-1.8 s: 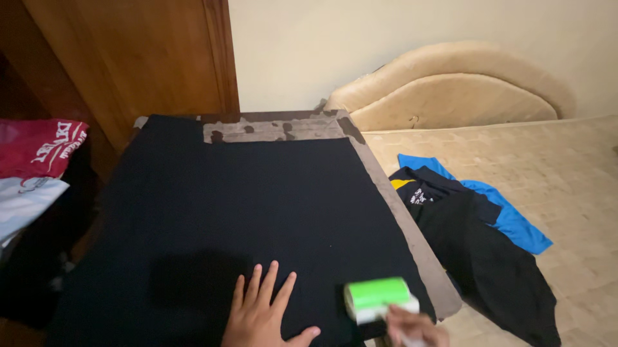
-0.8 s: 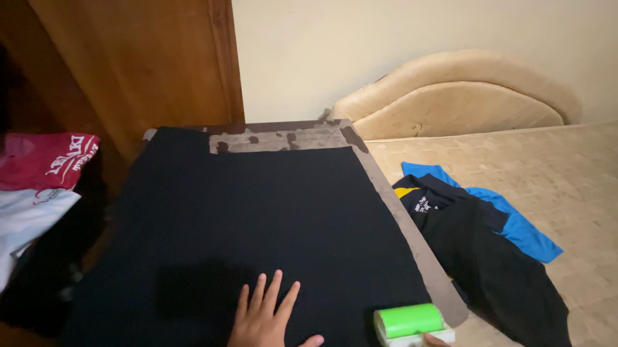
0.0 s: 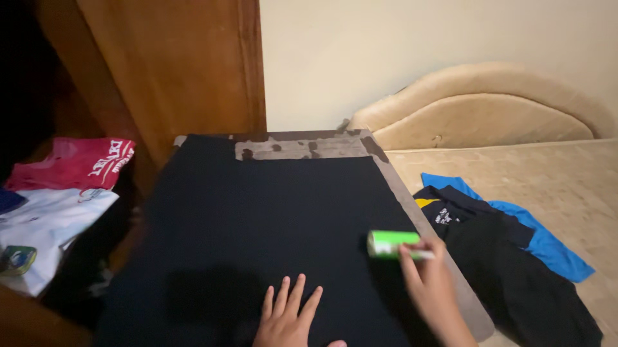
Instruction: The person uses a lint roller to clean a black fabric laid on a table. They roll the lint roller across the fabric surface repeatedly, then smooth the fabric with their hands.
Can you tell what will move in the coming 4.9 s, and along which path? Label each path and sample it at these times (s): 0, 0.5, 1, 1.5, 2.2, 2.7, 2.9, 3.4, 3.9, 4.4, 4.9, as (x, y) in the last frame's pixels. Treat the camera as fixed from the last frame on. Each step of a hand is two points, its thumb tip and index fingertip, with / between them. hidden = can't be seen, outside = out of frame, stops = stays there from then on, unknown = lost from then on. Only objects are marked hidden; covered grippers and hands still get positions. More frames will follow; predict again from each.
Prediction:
green and white lint roller: (393, 245) (417, 312) (375, 228) (398, 328) (359, 229) (390, 315) (372, 275) (356, 241) (383, 319) (345, 225) (376, 315)
left hand: (340, 339)/(316, 291) (328, 333)/(314, 296) (327, 331)/(312, 292) (309, 317)/(304, 284) (304, 317)/(294, 286) (299, 319)/(287, 286) (305, 324)/(286, 287) (304, 324)/(287, 286) (304, 324)/(286, 286) (304, 328)/(286, 290) (308, 323)/(290, 289)
right hand: (405, 256)/(421, 247) (429, 312)/(440, 301) (376, 234)/(391, 228) (403, 309)/(416, 301) (364, 238)/(378, 232) (396, 309)/(407, 298) (386, 290)/(398, 280) (361, 250)/(378, 243) (391, 313)/(399, 300) (349, 228)/(365, 221) (385, 306)/(395, 295)

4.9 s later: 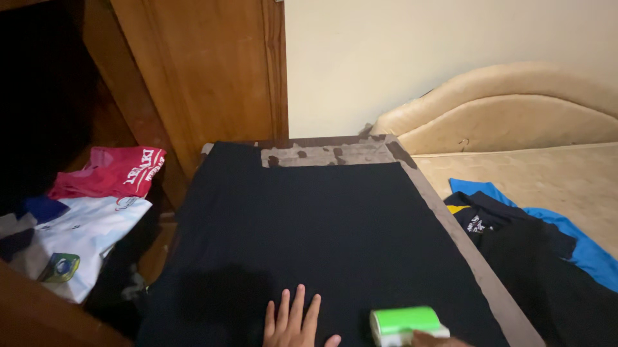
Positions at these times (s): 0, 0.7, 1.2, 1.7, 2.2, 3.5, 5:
green and white lint roller: (407, 325) (368, 226) (406, 339) (368, 242) (364, 301) (373, 331) (229, 332)
left hand: (336, 333)/(317, 297) (334, 332)/(317, 302) (335, 337)/(317, 308) (330, 337)/(319, 301) (366, 340)/(349, 295) (370, 328)/(365, 327) (251, 307)/(258, 311)
right hand: (415, 316)/(426, 304) (372, 229)/(388, 222) (412, 318)/(423, 307) (373, 251)/(387, 245) (365, 323)/(366, 308) (422, 309)/(430, 288) (424, 309)/(434, 294)

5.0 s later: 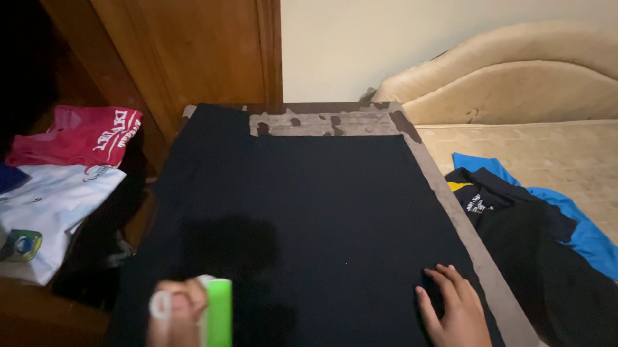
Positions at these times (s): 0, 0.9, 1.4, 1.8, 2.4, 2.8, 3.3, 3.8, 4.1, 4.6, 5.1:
green and white lint roller: (212, 312) (269, 308) (252, 315) (264, 312) (285, 304) (258, 313) (283, 306) (333, 303) (230, 311) (332, 288) (215, 318)
left hand: (236, 287)/(244, 290) (250, 280)/(259, 287) (227, 290)/(233, 300) (246, 285)/(252, 297) (272, 280)/(276, 287) (234, 289)/(243, 302) (263, 283)/(272, 279) (330, 269)/(329, 272) (206, 280)/(219, 292) (325, 271)/(326, 273) (188, 289)/(203, 294)
right hand: (419, 291)/(430, 275) (399, 274)/(404, 254) (353, 268)/(355, 263) (376, 277)/(379, 273) (338, 275)/(336, 265) (318, 255)/(319, 250) (352, 307)/(349, 297) (412, 338)/(404, 334) (440, 313)/(437, 314) (397, 289)/(398, 273) (391, 292)/(392, 267)

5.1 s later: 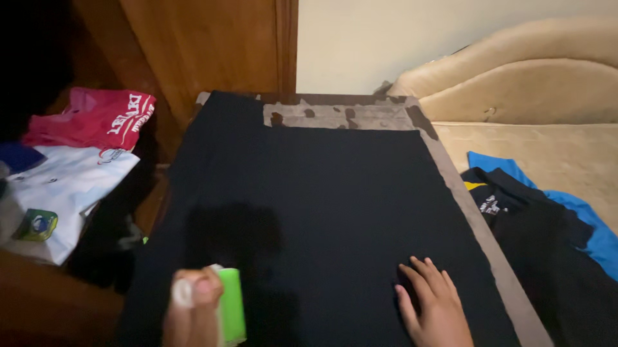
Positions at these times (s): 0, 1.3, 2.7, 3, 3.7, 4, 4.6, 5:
green and white lint roller: (226, 307) (268, 289) (318, 250) (323, 237) (337, 243) (381, 268) (326, 191) (406, 252)
left hand: (200, 277)/(214, 282) (246, 259)/(257, 268) (328, 246)/(324, 238) (328, 245)/(330, 209) (238, 210)/(226, 187) (215, 220)/(194, 197) stops
right hand: (402, 291)/(404, 266) (437, 330)/(436, 306) (345, 294)/(349, 250) (329, 252)/(330, 216) (364, 262)/(377, 235) (415, 266)/(434, 254) (340, 189)/(357, 181) (449, 249)/(461, 234)

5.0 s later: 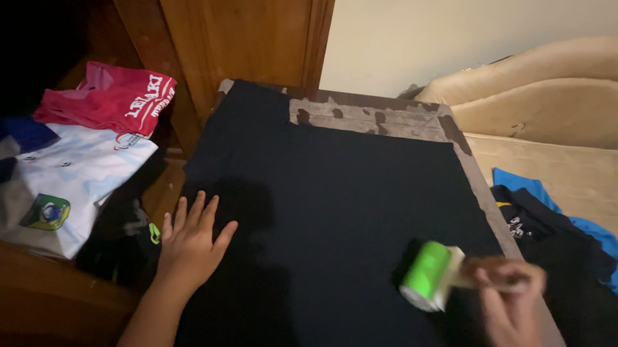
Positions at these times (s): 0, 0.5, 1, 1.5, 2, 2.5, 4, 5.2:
green and white lint roller: (434, 276) (364, 266) (293, 277) (300, 272) (297, 257) (363, 280) outside (414, 303)
left hand: (234, 224)/(213, 198) (209, 220)/(206, 201) (197, 218)/(198, 204) (157, 277)/(150, 256) (158, 270)/(156, 259) (101, 328)/(134, 306) (186, 329)/(186, 300) (320, 334)/(315, 298)
right hand: (482, 279)/(498, 266) (411, 261)/(419, 245) (332, 282)/(341, 265) (336, 281)/(350, 267) (339, 257)/(347, 239) (421, 274)/(424, 253) (318, 331)/(327, 316) (472, 324)/(492, 314)

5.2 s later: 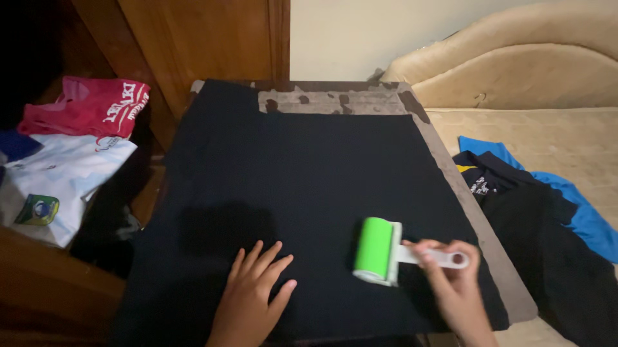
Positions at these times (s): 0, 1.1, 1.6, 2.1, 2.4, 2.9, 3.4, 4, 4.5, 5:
green and white lint roller: (380, 252) (482, 195) (575, 254) (554, 254) stops
plain black T-shirt: (308, 206) (308, 206) (308, 206) (308, 206) (308, 206) (308, 206) (308, 206) (305, 192) stops
left hand: (294, 283)/(289, 256) (336, 279)/(336, 255) (455, 289)/(462, 270) (500, 284)/(508, 267) (478, 272)/(484, 256) (383, 263)/(384, 248) (257, 320)/(261, 292) (223, 276)/(230, 245) (172, 267)/(155, 249) (166, 270)/(171, 247)
right hand: (429, 260)/(444, 249) (525, 222)/(535, 221) (585, 288)/(591, 288) (540, 278)/(561, 266) (504, 275)/(513, 260) (383, 311)/(383, 286) (377, 327)/(370, 302) (386, 241)/(387, 233) (392, 226)/(390, 217) (440, 225)/(433, 215)

